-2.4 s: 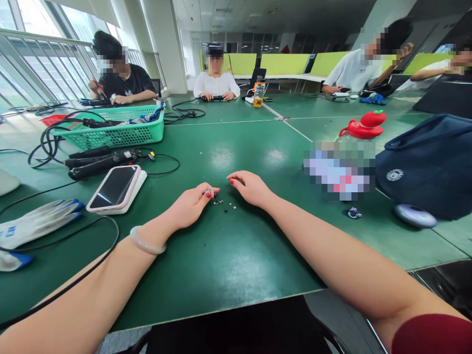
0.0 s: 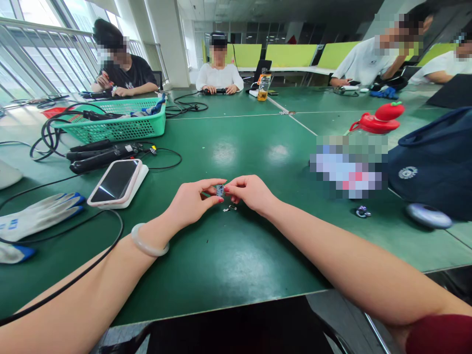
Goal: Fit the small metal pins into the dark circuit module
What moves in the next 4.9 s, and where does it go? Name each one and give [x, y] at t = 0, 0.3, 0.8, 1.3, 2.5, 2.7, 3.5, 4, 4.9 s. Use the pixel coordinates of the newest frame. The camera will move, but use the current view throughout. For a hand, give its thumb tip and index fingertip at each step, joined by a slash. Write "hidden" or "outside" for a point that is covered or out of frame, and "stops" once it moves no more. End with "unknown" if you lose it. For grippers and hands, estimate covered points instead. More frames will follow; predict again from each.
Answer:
left hand: [222, 199]/[224, 183] [222, 197]/[224, 182] [225, 203]/[228, 182] [220, 199]/[227, 182] [224, 205]/[225, 196] [224, 204]/[226, 195] [221, 200]/[221, 191] [219, 200]/[219, 193] [222, 191]/[218, 188]
right hand: [223, 189]/[225, 194] [223, 186]/[225, 192] [220, 191]/[221, 195] [226, 191]/[224, 198] [226, 193]/[222, 198] [224, 195]/[222, 198] [224, 195]/[228, 201] [230, 204]/[229, 208] [225, 191]/[222, 192]

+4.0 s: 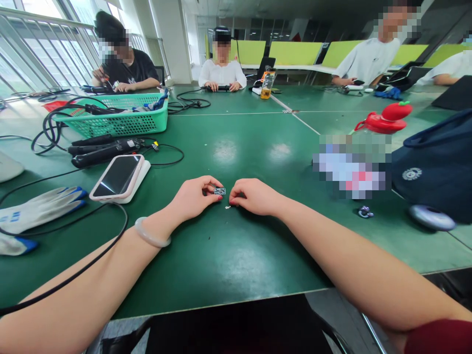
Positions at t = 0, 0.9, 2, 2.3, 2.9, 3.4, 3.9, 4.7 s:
left hand: [222, 197]/[222, 189] [225, 188]/[221, 184] [227, 205]/[224, 196] [227, 204]/[224, 196] [227, 204]/[224, 195] [225, 201]/[222, 192] [227, 193]/[222, 187] [225, 193]/[222, 186]
right hand: [233, 201]/[231, 205] [228, 187]/[225, 189] [227, 194]/[228, 197] [228, 194]/[228, 197] [229, 193]/[231, 195] [231, 202]/[231, 204] [230, 187]/[222, 189] [233, 206]/[239, 202]

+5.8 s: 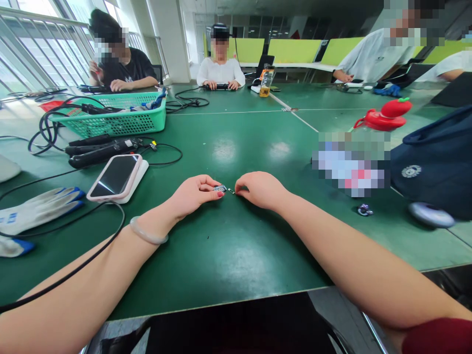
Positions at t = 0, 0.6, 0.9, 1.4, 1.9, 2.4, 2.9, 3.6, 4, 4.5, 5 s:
small dark circuit module: [220, 189] [221, 192] [221, 191] [220, 192] [220, 187] [218, 188] [172, 172] [167, 172] [167, 165] [208, 184] [212, 181]
left hand: [225, 194]/[221, 188] [226, 198]/[223, 191] [225, 197]/[222, 192] [225, 199]/[222, 193] [223, 193]/[223, 184] [224, 192]/[229, 186] [176, 174]/[179, 171] [169, 174]/[170, 170] [171, 168]/[170, 166] [213, 184]/[214, 188] [221, 181]/[220, 188]
right hand: [239, 191]/[238, 193] [236, 186]/[236, 190] [229, 186]/[227, 190] [227, 188]/[225, 193] [225, 191]/[225, 188] [216, 197]/[223, 193] [228, 182]/[233, 186] [232, 177]/[232, 181] [233, 178]/[229, 174] [231, 195]/[231, 191] [231, 198]/[231, 194]

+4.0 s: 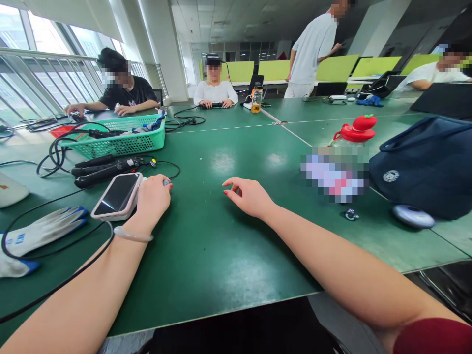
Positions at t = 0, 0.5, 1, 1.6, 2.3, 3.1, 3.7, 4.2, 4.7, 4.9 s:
small dark circuit module: [167, 182] [204, 198] [206, 196] [206, 194] [210, 199] stops
left hand: [170, 184]/[169, 183] [208, 198]/[210, 201] [214, 195]/[214, 202] [209, 196]/[215, 193] [211, 203]/[217, 193] [216, 206]/[220, 191] [217, 207]/[222, 192] [217, 205]/[220, 191] [216, 204]/[217, 185] [214, 206]/[218, 187]
right hand: [226, 191]/[223, 188] [226, 207]/[226, 203] [226, 209]/[227, 206] [226, 207]/[219, 210] [224, 204]/[222, 204] [224, 200]/[220, 195] [223, 197]/[221, 195] [220, 197]/[220, 193] [219, 198]/[216, 195] [219, 200]/[214, 201]

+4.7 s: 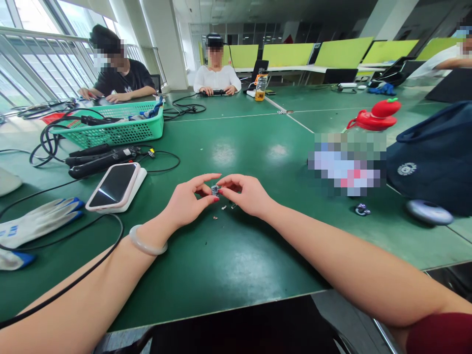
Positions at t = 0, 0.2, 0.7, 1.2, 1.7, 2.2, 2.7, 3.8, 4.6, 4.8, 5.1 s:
left hand: [218, 197]/[219, 176] [216, 199]/[221, 179] [216, 198]/[220, 182] [217, 198]/[222, 179] [217, 199]/[220, 181] [216, 200]/[223, 186] [212, 196]/[220, 188] [219, 190]/[215, 190] [218, 193]/[213, 189] [219, 196]/[213, 190] [221, 202]/[214, 194]
right hand: [221, 190]/[218, 187] [221, 193]/[216, 194] [221, 193]/[215, 195] [222, 192]/[218, 195] [222, 193]/[219, 196] [223, 194]/[220, 197] [231, 202]/[231, 204] [224, 187]/[216, 188] [225, 210]/[223, 206] [226, 206]/[226, 209] [229, 190]/[227, 195]

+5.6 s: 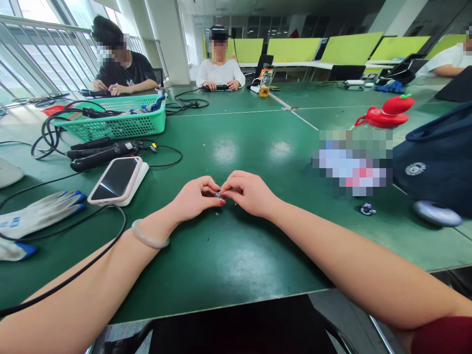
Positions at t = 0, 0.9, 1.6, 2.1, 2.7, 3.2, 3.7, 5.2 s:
small dark circuit module: [219, 195] [212, 183] [216, 187] [217, 189] [218, 191] [219, 194] [221, 196] [214, 188]
left hand: [225, 203]/[218, 194] [215, 189]/[210, 183] [217, 192]/[214, 186] [219, 194]/[216, 187] [219, 195]/[217, 189] [224, 201]/[217, 194] [226, 203]/[218, 196] [220, 194]/[211, 190]
right hand: [224, 193]/[221, 197] [217, 214]/[220, 213] [225, 211]/[221, 215] [227, 203]/[222, 208] [224, 209]/[226, 210] [225, 190]/[224, 194] [226, 190]/[225, 193] [226, 195]/[227, 196]

